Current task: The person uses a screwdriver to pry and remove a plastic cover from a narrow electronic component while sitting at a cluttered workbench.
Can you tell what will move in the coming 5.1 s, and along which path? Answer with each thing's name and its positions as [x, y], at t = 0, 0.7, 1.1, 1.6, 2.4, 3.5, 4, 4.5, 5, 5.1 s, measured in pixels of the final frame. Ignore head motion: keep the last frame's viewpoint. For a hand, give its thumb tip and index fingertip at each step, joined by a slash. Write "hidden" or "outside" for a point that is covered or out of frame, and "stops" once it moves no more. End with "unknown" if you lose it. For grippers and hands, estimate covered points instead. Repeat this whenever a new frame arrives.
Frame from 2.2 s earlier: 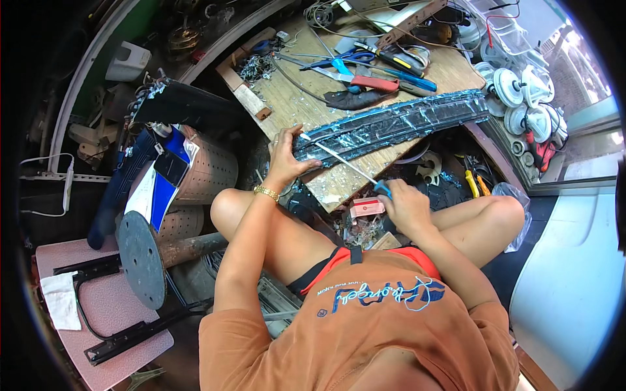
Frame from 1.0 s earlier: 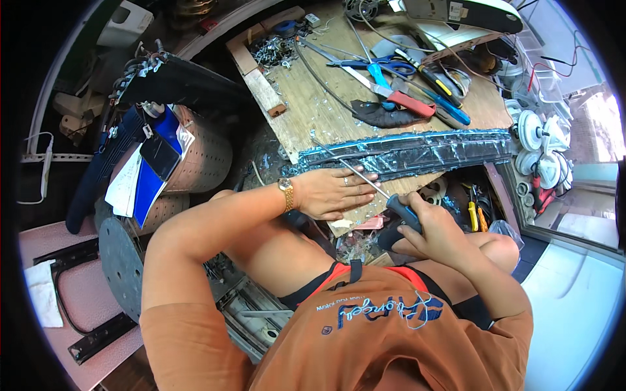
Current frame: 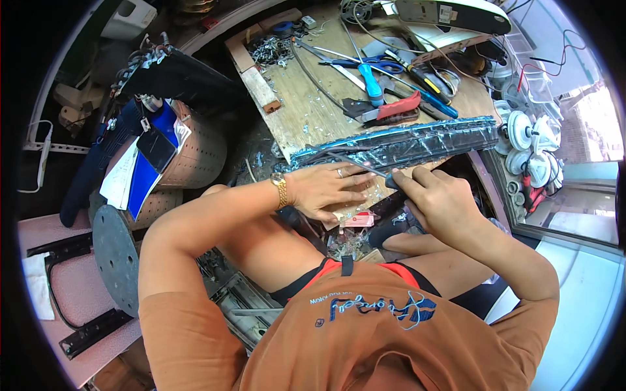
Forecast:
long screwdriver with black and blue handle: [381, 176] [375, 114] [402, 111] [472, 199] [460, 193] [419, 207] [401, 204] [433, 198] [418, 195] [414, 195]
long narrow black and blue finned component: [396, 146] [391, 151] [383, 151] [407, 144] [374, 155] [376, 151] stops
left hand: [340, 220]/[373, 195] [338, 217]/[371, 196] [340, 208]/[370, 191] [352, 190]/[383, 165] [349, 181]/[359, 132] [361, 182]/[368, 129] [359, 182]/[370, 130] [361, 174]/[366, 126] [355, 182]/[366, 133] [355, 182]/[367, 135]
right hand: [413, 212]/[403, 178] [404, 117]/[386, 98] [436, 119]/[427, 97] [499, 233]/[497, 205] [491, 223]/[483, 197] [436, 251]/[436, 228] [415, 240]/[420, 220] [447, 227]/[446, 198] [438, 224]/[442, 194] [437, 222]/[439, 195]

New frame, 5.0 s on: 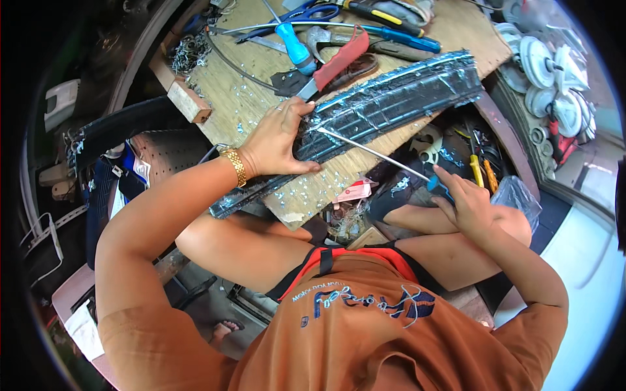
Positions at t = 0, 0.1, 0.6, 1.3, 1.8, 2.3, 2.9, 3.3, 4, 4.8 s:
long screwdriver with black and blue handle: [404, 167] [401, 165] [401, 152] [371, 183] [384, 177] [356, 164] [371, 173] [333, 152] [369, 174] [365, 165]
long narrow black and blue finned component: [337, 125] [339, 125] [333, 119] [312, 133] [313, 135] [330, 129] [313, 133] [300, 138] [309, 136] [334, 110]
left hand: [316, 168]/[312, 105] [316, 168]/[314, 108] [315, 163]/[310, 100] [294, 173]/[271, 116] [297, 182]/[280, 120] [294, 185]/[279, 120] [252, 174]/[229, 154] [265, 190]/[232, 143] [267, 195]/[244, 146] [263, 186]/[236, 141]
right hand: [436, 201]/[435, 165] [437, 196]/[434, 163] [437, 185]/[434, 162] [440, 229]/[412, 187] [444, 225]/[417, 194] [398, 197]/[383, 171] [436, 219]/[411, 189] [411, 182]/[384, 153] [417, 213]/[394, 191] [406, 195]/[412, 175]

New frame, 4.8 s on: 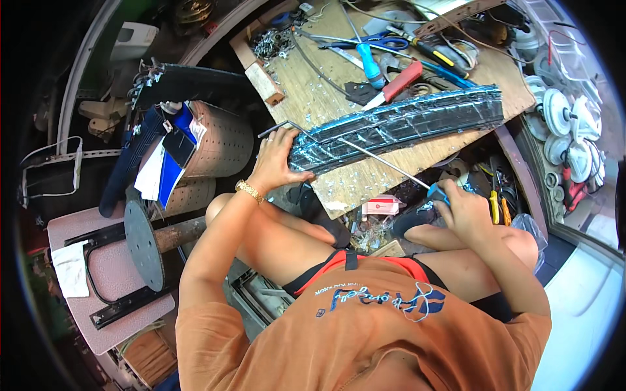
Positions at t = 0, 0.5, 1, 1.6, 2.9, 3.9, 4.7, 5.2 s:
long screwdriver with black and blue handle: [407, 175] [405, 176] [403, 170] [444, 197] [473, 96] [478, 131] [504, 137] [477, 120]
long narrow black and blue finned component: [387, 126] [387, 131] [389, 124] [384, 129] [360, 136] [370, 143] [367, 144] [371, 150]
left hand: [312, 177]/[298, 132] [312, 181]/[299, 139] [312, 176]/[300, 133] [288, 190]/[283, 142] [373, 151]/[365, 110] [375, 165]/[369, 126] [376, 160]/[375, 119] [376, 170]/[375, 127]
right hand: [437, 206]/[444, 189] [433, 202]/[441, 187] [430, 195]/[438, 184] [484, 233]/[504, 219] [565, 57]/[545, 55] [575, 109]/[557, 91] [614, 160]/[600, 131] [586, 107]/[558, 83]

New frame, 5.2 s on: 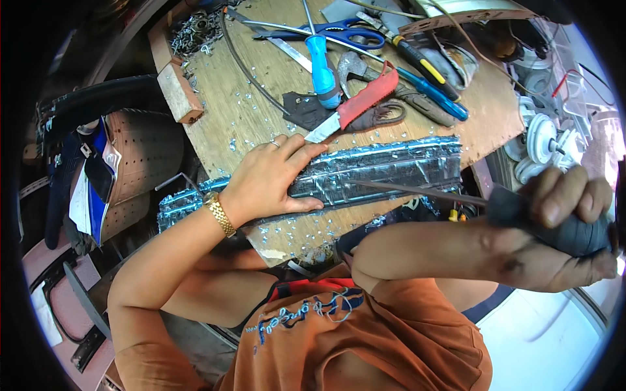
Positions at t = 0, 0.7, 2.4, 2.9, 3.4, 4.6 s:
long screwdriver with black and blue handle: [474, 200] [491, 198] [491, 195] [556, 231] [499, 204] [557, 236]
left hand: [318, 206]/[320, 149] [320, 194]/[324, 139] [312, 194]/[315, 138] stops
right hand: [614, 267]/[604, 221] [602, 252]/[598, 211] [599, 237]/[589, 205] unknown

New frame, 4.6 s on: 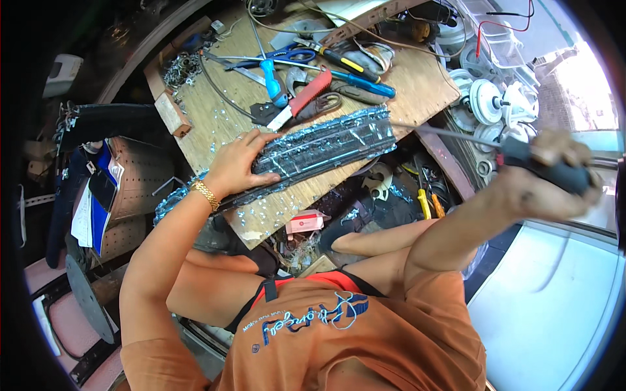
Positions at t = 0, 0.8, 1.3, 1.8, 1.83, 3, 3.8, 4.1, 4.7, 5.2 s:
long screwdriver with black and blue handle: [485, 143] [485, 139] [445, 130] [494, 139] [468, 134] [457, 127] [523, 136] [498, 126] [450, 123] [447, 128]
long narrow black and blue finned component: [276, 162] [285, 159] [278, 162] [285, 158] [289, 155] [279, 159] [281, 156] [279, 159] [277, 158] [265, 163]
right hand: [595, 183]/[577, 156] [573, 159]/[555, 136] [549, 135]/[526, 119] [589, 180]/[575, 159] [573, 161]/[559, 143] [553, 125]/[544, 111] [616, 188]/[604, 160] [599, 161]/[575, 127] [546, 115]/[540, 103] [565, 128]/[554, 116]

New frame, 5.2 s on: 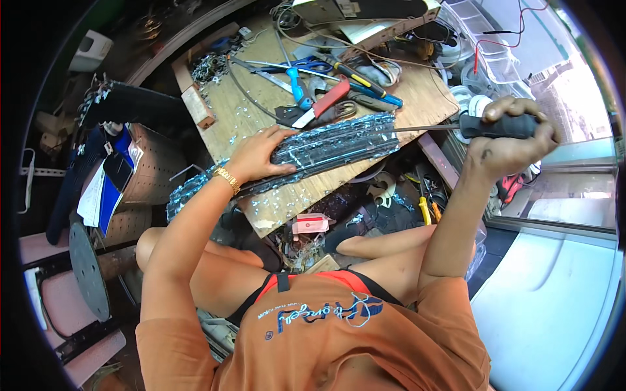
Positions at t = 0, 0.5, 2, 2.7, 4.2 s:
long screwdriver with black and blue handle: [448, 127] [377, 108] [377, 204] [361, 201] [411, 137]
long narrow black and blue finned component: [284, 158] [277, 163] [285, 157] [298, 156] [283, 170]
left hand: [294, 172]/[296, 133] [299, 171]/[298, 133] [319, 177]/[323, 125] [319, 174]/[327, 121] [331, 185]/[340, 139]
right hand: [547, 122]/[538, 114] [472, 57]/[466, 54] [399, 226]/[400, 224] [372, 233]/[384, 220] [435, 116]/[430, 135]

